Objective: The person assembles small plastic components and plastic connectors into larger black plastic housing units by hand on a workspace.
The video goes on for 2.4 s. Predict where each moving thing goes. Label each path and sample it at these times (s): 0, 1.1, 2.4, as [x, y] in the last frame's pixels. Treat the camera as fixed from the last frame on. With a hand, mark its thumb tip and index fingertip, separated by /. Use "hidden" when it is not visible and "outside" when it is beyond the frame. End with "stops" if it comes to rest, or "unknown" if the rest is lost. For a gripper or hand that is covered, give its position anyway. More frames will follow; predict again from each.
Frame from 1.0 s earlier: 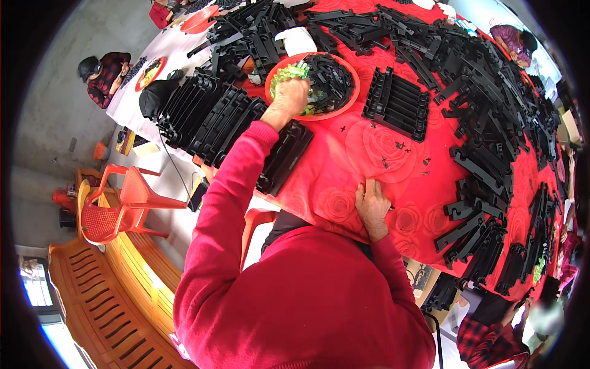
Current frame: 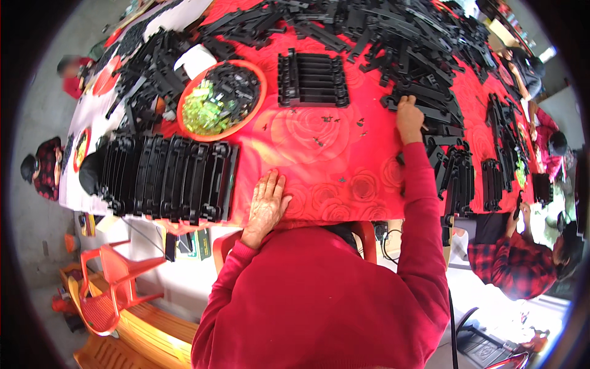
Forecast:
long black plastic housing: [418, 109] [284, 177] [279, 176]
left hand: [288, 197]/[280, 176] [277, 201]/[266, 181] [290, 188]/[284, 171]
right hand: [402, 103]/[404, 102] [292, 188]/[288, 179] [249, 112]/[250, 109]

